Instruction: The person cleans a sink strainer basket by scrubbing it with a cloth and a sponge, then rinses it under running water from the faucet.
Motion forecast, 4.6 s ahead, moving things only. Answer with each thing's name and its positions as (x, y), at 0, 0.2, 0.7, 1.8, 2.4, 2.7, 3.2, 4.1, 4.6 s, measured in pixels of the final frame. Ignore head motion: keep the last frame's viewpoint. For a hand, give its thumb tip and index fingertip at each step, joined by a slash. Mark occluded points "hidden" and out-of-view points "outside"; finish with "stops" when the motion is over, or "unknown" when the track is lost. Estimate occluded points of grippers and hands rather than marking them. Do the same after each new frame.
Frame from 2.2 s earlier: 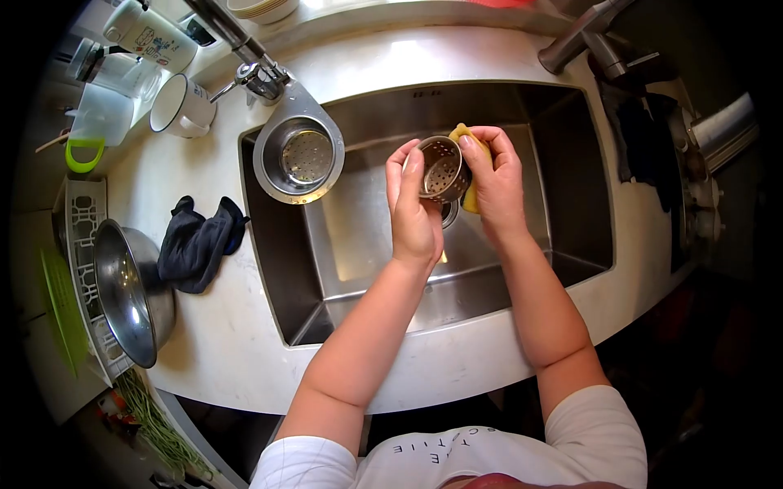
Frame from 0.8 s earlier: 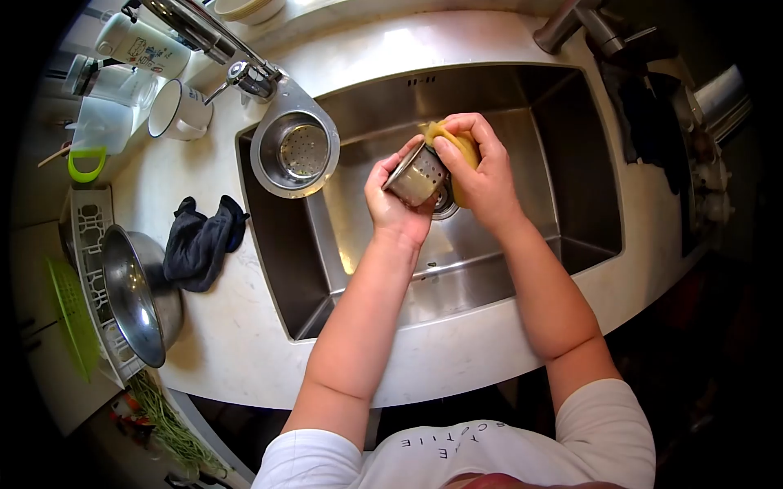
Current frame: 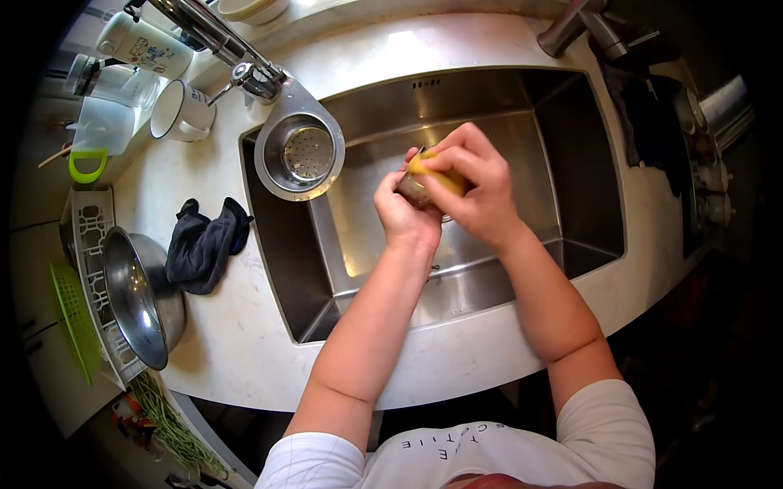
small perforated steel strainer basket: (415, 187) (423, 186) (424, 186) (423, 188) (422, 189) (418, 193) (420, 185) (450, 155) (448, 158)
yellow and green sponge: (440, 175) (448, 171) (456, 164) (461, 162) (457, 168) (450, 181) (455, 152) (489, 145) (482, 154)
left hand: (402, 167)/(416, 147) (408, 171)/(421, 151) (406, 171)/(423, 153) (402, 173)/(423, 153) (402, 174)/(423, 153) (399, 172)/(421, 149) (373, 160)/(408, 151) (424, 144)/(451, 135) (438, 145)/(449, 133)
right hand: (428, 175)/(435, 166) (438, 164)/(447, 159) (437, 161)/(450, 152) (442, 160)/(453, 153) (439, 165)/(454, 157) (440, 169)/(452, 164) (427, 172)/(448, 133) (469, 129)/(478, 132) (466, 136)/(477, 143)

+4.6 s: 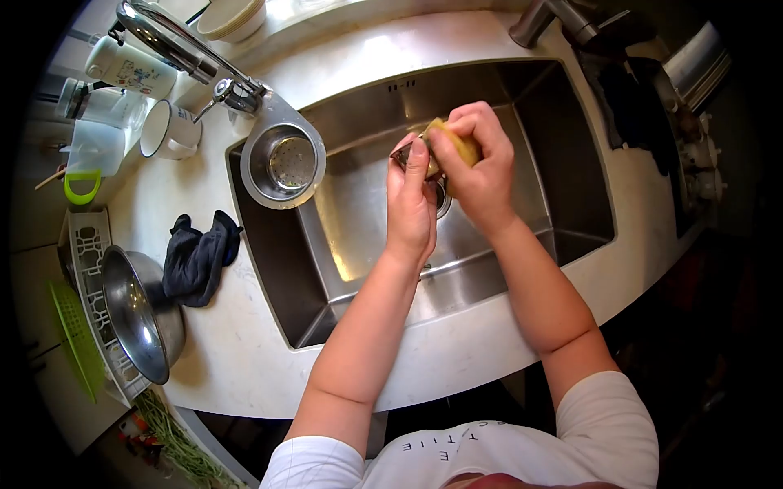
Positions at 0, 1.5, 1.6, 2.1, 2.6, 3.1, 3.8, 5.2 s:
yellow and green sponge: (454, 147) (479, 140) (484, 135) (463, 145) (463, 141) (458, 140) (466, 137) (465, 140)
left hand: (411, 142)/(424, 130) (391, 138)/(435, 127) (383, 140)/(440, 130) (371, 134)/(427, 124) (392, 137)/(416, 125) (399, 138)/(420, 131) (391, 143)/(429, 131) (398, 139)/(428, 131)
right hand: (437, 131)/(449, 137) (483, 102)/(473, 117) (492, 94)/(480, 106) (458, 113)/(453, 119) (445, 124)/(454, 126) (442, 123)/(454, 126) (450, 121)/(458, 126) (449, 120)/(460, 123)

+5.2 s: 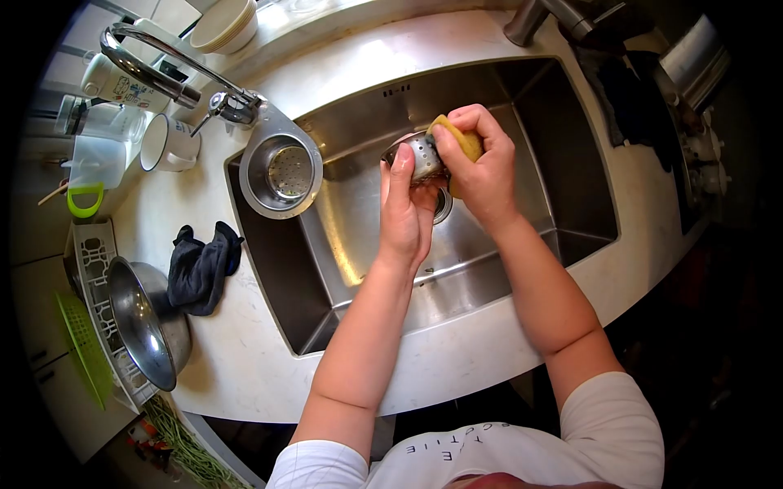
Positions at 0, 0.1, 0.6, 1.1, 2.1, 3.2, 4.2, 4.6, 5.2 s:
small perforated steel strainer basket: (422, 159) (423, 155) (413, 158) (412, 155) (404, 159) (395, 157) (406, 152) (414, 157) (410, 158)
yellow and green sponge: (459, 145) (466, 145) (478, 140) (464, 145) (430, 168) (466, 126) (463, 133) (454, 131) (456, 133)
left hand: (391, 147)/(422, 137) (394, 149)/(425, 140) (372, 149)/(431, 136) (372, 149)/(417, 131) (380, 150)/(414, 136) (357, 154)/(400, 130) (354, 142)/(411, 120) (371, 134)/(422, 138) (378, 132)/(410, 141)
right hand: (442, 126)/(454, 129) (446, 126)/(457, 131) (476, 103)/(474, 113) (449, 125)/(456, 129) (417, 162)/(427, 153) (447, 120)/(461, 114) (445, 130)/(457, 120) (440, 135)/(450, 123) (439, 139)/(449, 131)

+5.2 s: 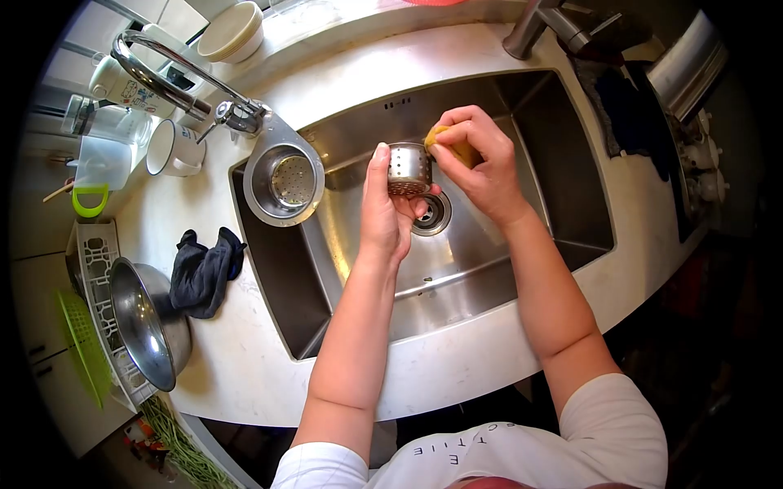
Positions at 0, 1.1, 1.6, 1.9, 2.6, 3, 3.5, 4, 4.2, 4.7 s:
small perforated steel strainer basket: (409, 170) (403, 172) (407, 174) (405, 172) (402, 171) (409, 166) (409, 164) (382, 172) (374, 174) (385, 173)
yellow and green sponge: (453, 145) (459, 146) (449, 149) (448, 153) (458, 158) (463, 153) (478, 137) (437, 154) (400, 206) (394, 207)
left hand: (378, 145)/(409, 154) (369, 147)/(409, 155) (379, 148)/(406, 157) (376, 148)/(405, 157) (364, 147)/(412, 156) (381, 152)/(413, 137) (361, 162)/(387, 126) (338, 158)/(372, 144) (339, 162)/(364, 152) (350, 154)/(378, 147)
right hand: (436, 152)/(446, 144) (444, 137)/(453, 128) (437, 157)/(445, 149) (446, 154)/(449, 146) (436, 152)/(450, 137) (441, 146)/(458, 129) (493, 121)/(461, 100) (445, 169)/(428, 132) (399, 213)/(384, 190) (408, 209)/(384, 195)

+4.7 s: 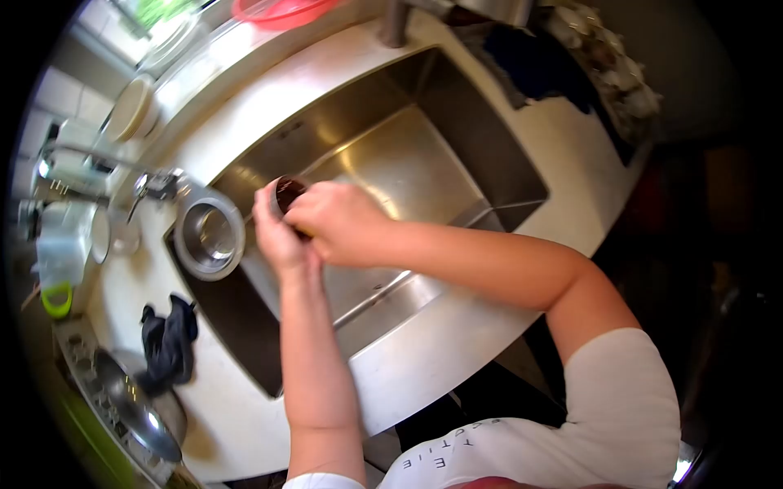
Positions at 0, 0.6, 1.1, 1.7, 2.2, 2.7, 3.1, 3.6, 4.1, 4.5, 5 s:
small perforated steel strainer basket: (290, 200) (319, 185) (328, 195) (319, 192) (317, 195) (326, 202) (327, 199) (331, 200) (328, 202) (328, 198) (332, 190)
yellow and green sponge: (301, 230) (351, 190) (345, 203) (347, 202) (367, 155) (349, 240) (340, 234) (327, 226) (314, 218) (338, 224) (368, 185)
left hand: (254, 193)/(276, 178) (298, 175)/(316, 162) (294, 175)/(323, 169) (288, 177)/(306, 164) (280, 183)/(312, 173) (290, 183)/(323, 183) (296, 182)/(328, 176) (290, 189)/(322, 174) (301, 185)/(332, 173) (293, 186)/(324, 172) (296, 180)/(331, 169)
right hand: (314, 228)/(289, 222) (328, 214)/(317, 191) (337, 228)/(329, 211) (331, 225)/(311, 199) (374, 178)/(350, 139) (358, 234)/(320, 228) (368, 222)/(336, 218) (375, 216)/(339, 218) (352, 230)/(326, 221) (339, 230)/(330, 227) (387, 196)/(354, 170)

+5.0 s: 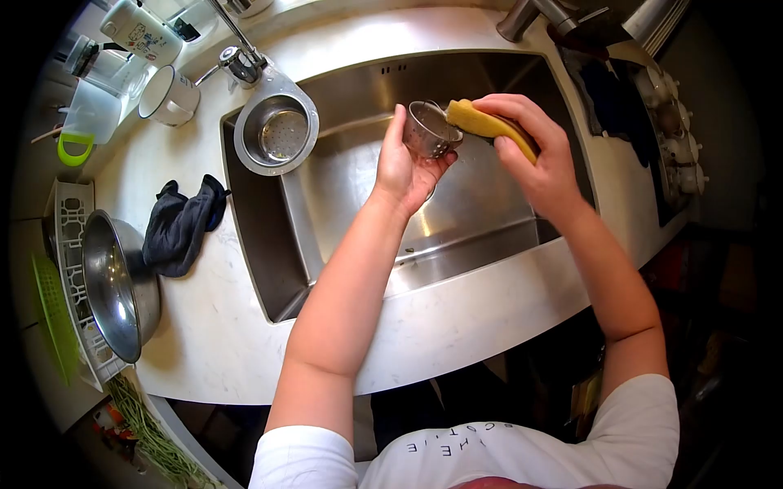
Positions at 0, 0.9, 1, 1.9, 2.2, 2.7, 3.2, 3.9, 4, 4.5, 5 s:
small perforated steel strainer basket: (429, 130) (441, 151) (447, 155) (418, 154) (419, 152) (421, 156) (445, 179) (449, 194) (450, 193) (459, 197) (470, 198)
yellow and green sponge: (489, 127) (593, 64) (594, 69) (459, 191) (467, 199) (473, 178) (488, 140) (500, 125) stops
left hand: (400, 107)/(436, 111) (426, 126)/(443, 130) (431, 129)/(449, 134) (413, 138)/(398, 138) (412, 136)/(398, 137) (409, 138)/(400, 139) (436, 158)/(441, 165) (447, 170)/(453, 183) (442, 171)/(452, 181) (456, 173)/(465, 184) (469, 172)/(482, 188)
right hand: (500, 144)/(485, 109) (604, 62)/(590, 18) (600, 66)/(589, 25) (445, 177)/(437, 163) (441, 177)/(442, 185) (445, 161)/(449, 175) (480, 131)/(484, 135) (493, 120)/(493, 124) (492, 118)/(491, 124) stops

